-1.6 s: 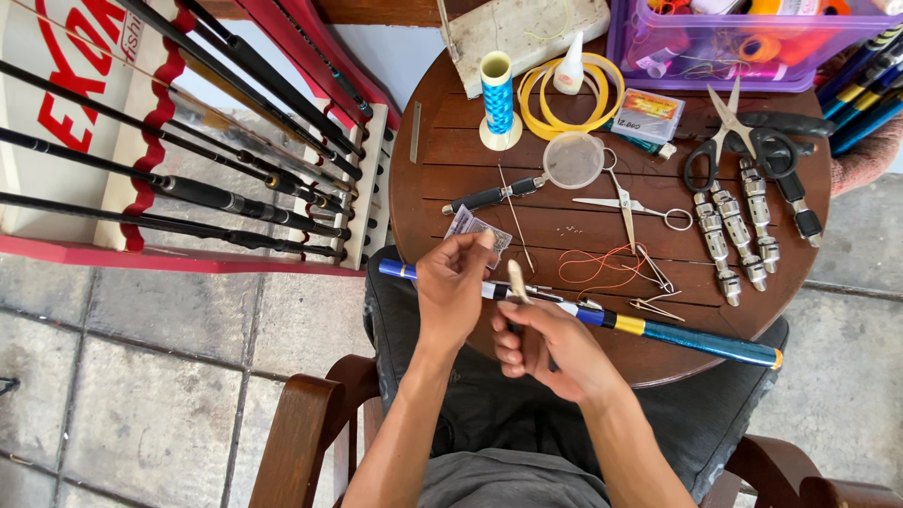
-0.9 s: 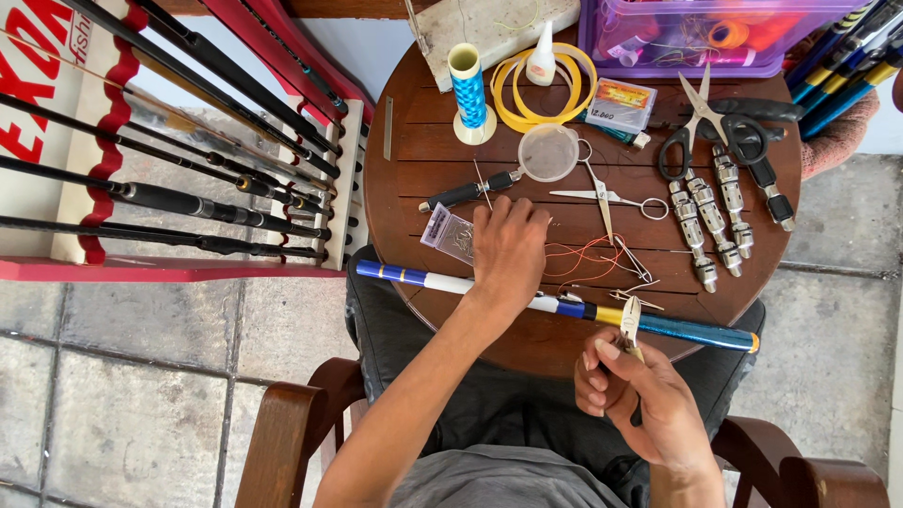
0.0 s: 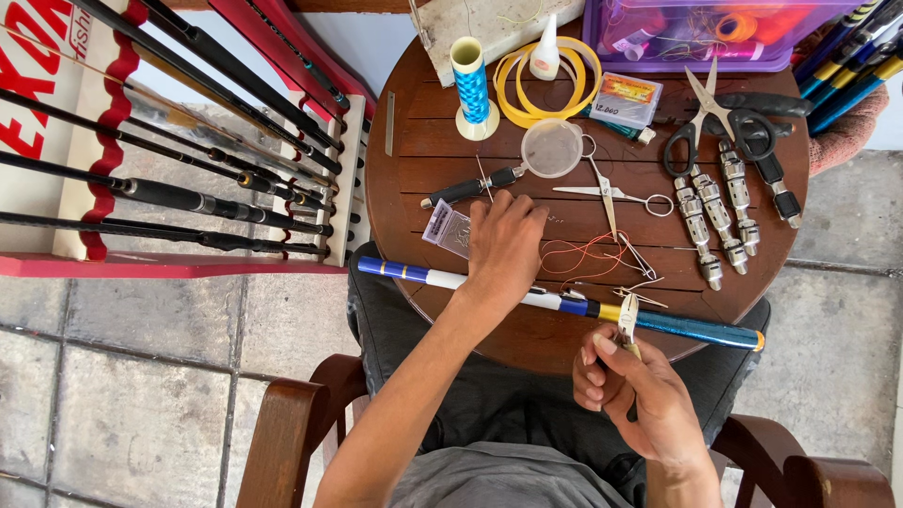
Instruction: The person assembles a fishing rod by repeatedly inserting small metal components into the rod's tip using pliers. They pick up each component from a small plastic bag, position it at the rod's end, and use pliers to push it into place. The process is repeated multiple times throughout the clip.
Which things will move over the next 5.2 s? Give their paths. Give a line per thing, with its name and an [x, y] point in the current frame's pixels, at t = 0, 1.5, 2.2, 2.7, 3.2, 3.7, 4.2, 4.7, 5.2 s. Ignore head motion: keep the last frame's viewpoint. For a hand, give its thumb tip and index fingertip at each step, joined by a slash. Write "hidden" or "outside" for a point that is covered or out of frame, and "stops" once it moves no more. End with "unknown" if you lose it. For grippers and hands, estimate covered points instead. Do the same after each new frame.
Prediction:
small pliers with yellow-black handles: [626, 326] [616, 329] [610, 327] [600, 327] [564, 303] [524, 294] [519, 298] [514, 266] [488, 278]
tiny metal fishing hook: hidden hidden [466, 235] [465, 240] [450, 256] [442, 266] [444, 274] stops
left hand: [528, 254]/[538, 221] [459, 251]/[464, 220] [461, 247]/[464, 224] [462, 249]/[458, 231] [446, 265]/[442, 249] [439, 273]/[433, 255] [442, 284]/[436, 266] [436, 287]/[434, 270] [434, 287]/[433, 270]
right hand: [599, 340]/[594, 360] [589, 342]/[585, 365] [584, 339]/[581, 363] [573, 343]/[575, 362] [546, 304]/[543, 291] [514, 313]/[511, 276] [504, 311]/[514, 284] [510, 285]/[522, 259] [485, 285]/[527, 298]

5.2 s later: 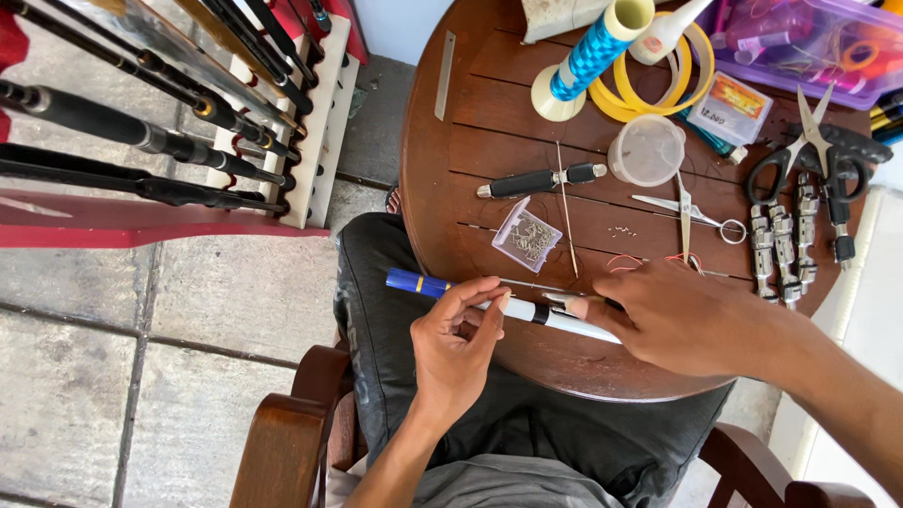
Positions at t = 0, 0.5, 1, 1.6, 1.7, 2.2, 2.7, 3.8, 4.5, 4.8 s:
small pliers with yellow-black handles: [567, 299] [551, 288] [539, 284] [538, 283] [540, 285] [558, 243] [653, 238] [605, 328] [614, 328] [614, 333]
tiny metal fishing hook: [509, 289] [513, 290] [512, 289] [513, 289] [512, 289] [514, 290] [529, 286] [613, 300] [622, 302] [625, 304]
left hand: [502, 303]/[500, 281] [505, 301]/[497, 281] [505, 301]/[497, 282] [504, 299]/[496, 280] [504, 300]/[496, 281] [506, 301]/[496, 281] [523, 296]/[508, 283] [606, 310]/[584, 297] [615, 315]/[595, 294] [617, 319]/[601, 300]
right hand: [571, 310]/[610, 328] [559, 295]/[608, 317] [551, 295]/[594, 311] [553, 292]/[594, 303] [555, 290]/[605, 313] [569, 253]/[626, 286] [669, 258]/[653, 282] [586, 335]/[588, 361] [596, 334]/[596, 356] [597, 341]/[576, 337]

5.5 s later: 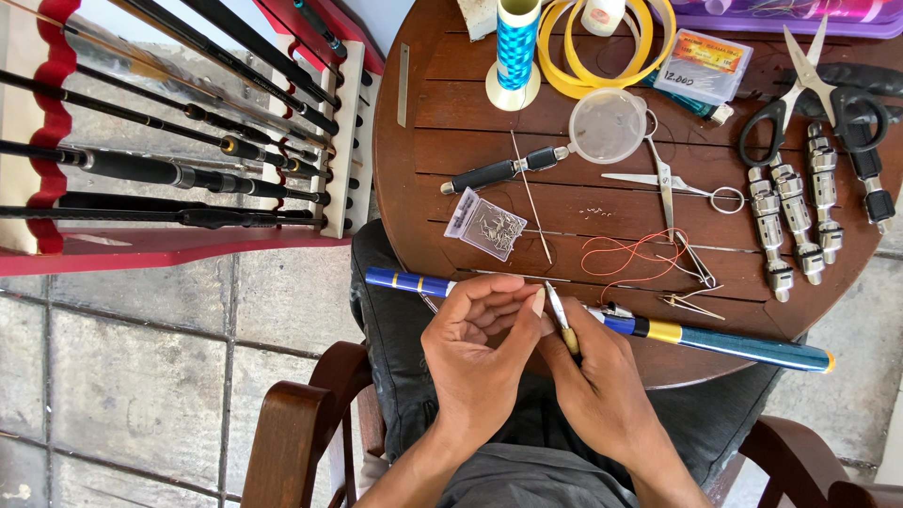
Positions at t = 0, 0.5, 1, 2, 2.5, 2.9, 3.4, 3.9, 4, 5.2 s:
small pliers with yellow-black handles: [560, 316] [560, 316] [566, 318] [562, 319] [565, 320] [564, 319] [532, 302] [510, 281] [512, 281] [510, 267]
left hand: [540, 301]/[522, 285] [542, 302]/[522, 286] [541, 302]/[522, 286] [540, 302]/[522, 284] [538, 301]/[522, 285] [538, 300]/[522, 284] [524, 270]/[523, 271] [504, 251]/[506, 253] [505, 248]/[507, 248] [506, 229]/[504, 229]
right hand: [542, 325]/[552, 350] [543, 326]/[550, 347] [551, 326]/[556, 346] [546, 325]/[555, 350] [547, 322]/[553, 347] [547, 324]/[559, 348] [501, 318]/[532, 343] [475, 303]/[509, 318] [474, 303]/[509, 316] [479, 281]/[488, 292]

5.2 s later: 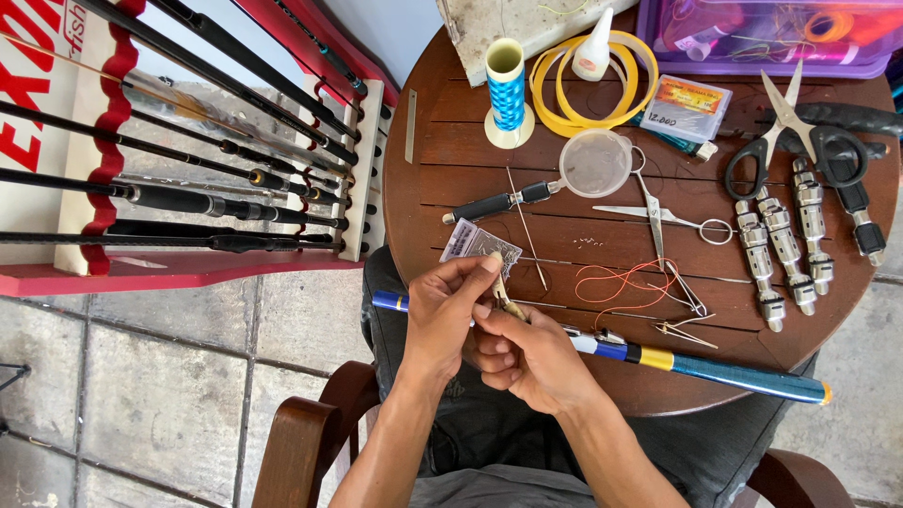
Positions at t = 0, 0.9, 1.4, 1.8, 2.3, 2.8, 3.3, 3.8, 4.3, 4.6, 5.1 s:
small pliers with yellow-black handles: [502, 296] [504, 289] [649, 319] [689, 333] [686, 330] [685, 324] [672, 322] [664, 324] [661, 326] [654, 327] [653, 328]
left hand: [497, 261]/[497, 261] [486, 255]/[491, 255] [574, 276]/[575, 265] [561, 238]/[569, 237] [545, 274]/[569, 232] [552, 257]/[575, 229] [483, 274]/[480, 259] [482, 265]/[482, 250] [486, 262]/[489, 244] [483, 269]/[479, 244] [490, 262]/[490, 235]
right hand: [473, 309]/[482, 319] [487, 308]/[485, 327] [610, 344]/[602, 353] [649, 353]/[641, 364] [648, 349]/[641, 354] [645, 342]/[637, 355] [634, 341]/[630, 351] [628, 343]/[625, 349] [624, 345]/[618, 354] stops

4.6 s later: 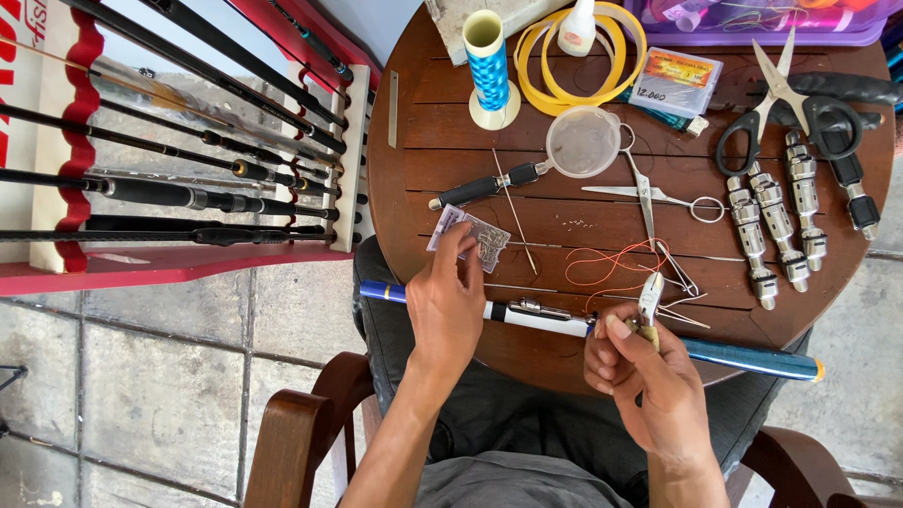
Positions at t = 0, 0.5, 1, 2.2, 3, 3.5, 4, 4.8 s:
small pliers with yellow-black handles: [648, 306] [646, 308] [643, 307] [630, 308] [554, 341] [549, 347] [548, 361] [540, 353]
tiny metal fishing hook: hidden hidden hidden [493, 253] [525, 326] [525, 330] [535, 333] [521, 328]
left hand: [473, 253]/[468, 228] [480, 246]/[479, 218] [475, 254]/[478, 226] [489, 267]/[490, 236] [520, 336]/[514, 285] [520, 350]/[500, 304] [519, 352]/[502, 323] [514, 345]/[493, 313]
right hand: [613, 326]/[607, 336] [612, 327]/[606, 336] [609, 329]/[606, 328] [592, 327]/[589, 333] [539, 355]/[537, 314] [525, 357]/[518, 369] [524, 366]/[507, 351] [519, 362]/[510, 356]

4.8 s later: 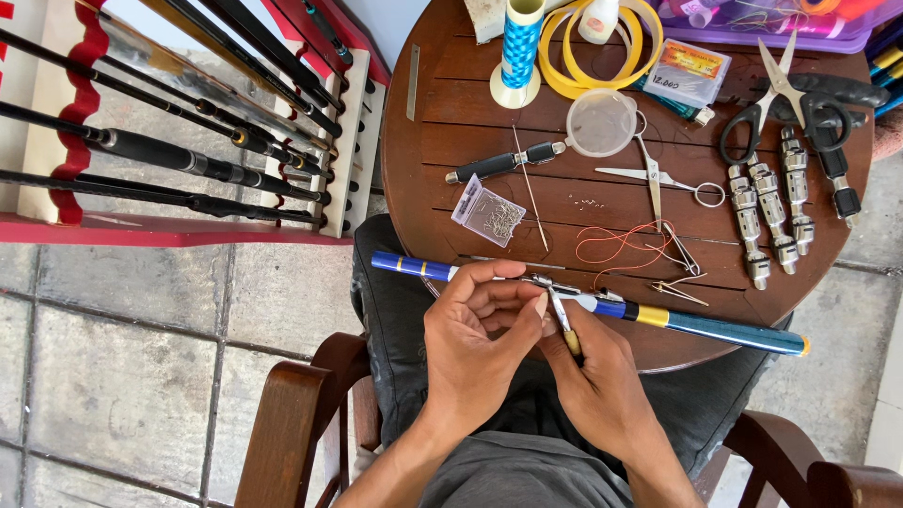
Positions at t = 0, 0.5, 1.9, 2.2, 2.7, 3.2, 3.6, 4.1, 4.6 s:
small pliers with yellow-black handles: [562, 316] [561, 316] [565, 319] [568, 321] [564, 316] [519, 263] [508, 249] stops
left hand: [543, 303]/[523, 272] [544, 304]/[524, 273] [541, 306]/[523, 275] [541, 302]/[520, 274] [542, 301]/[518, 271] [513, 234]/[515, 231] [511, 216]/[508, 221] [508, 213]/[504, 215] [505, 212]/[500, 212]
right hand: [543, 323]/[530, 320] [543, 323]/[538, 331] [549, 324]/[558, 348] [549, 321]/[552, 340] [543, 317]/[547, 330] [493, 270]/[512, 302] [480, 262]/[504, 282] [474, 268]/[499, 274] [474, 265]/[487, 269]

